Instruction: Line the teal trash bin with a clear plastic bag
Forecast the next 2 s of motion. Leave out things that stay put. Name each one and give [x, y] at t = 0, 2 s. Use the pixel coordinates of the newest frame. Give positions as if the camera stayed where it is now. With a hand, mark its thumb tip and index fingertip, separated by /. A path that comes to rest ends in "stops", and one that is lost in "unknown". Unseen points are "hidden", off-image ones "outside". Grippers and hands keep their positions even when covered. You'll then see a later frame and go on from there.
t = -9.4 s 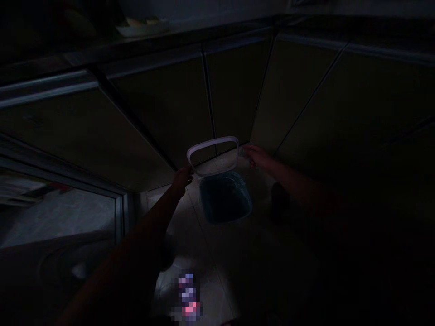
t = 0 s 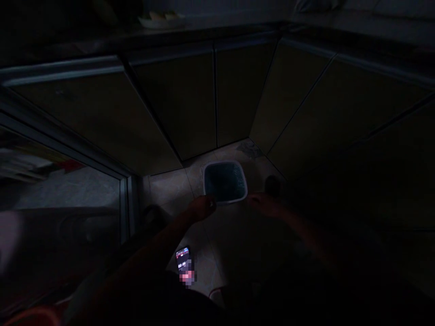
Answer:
left hand: [213, 205]/[214, 205] [208, 232]/[212, 224]
right hand: [249, 199]/[248, 204] [237, 204]/[236, 208]

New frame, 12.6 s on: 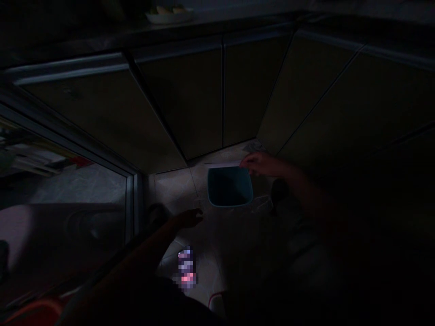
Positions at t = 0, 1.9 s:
clear plastic bag: [230, 189] [228, 255]
white hinged bin rim: [226, 165] [231, 146]
left hand: [201, 218]/[202, 214] [169, 188]/[166, 191]
right hand: [240, 166]/[240, 169] [275, 182]/[275, 188]

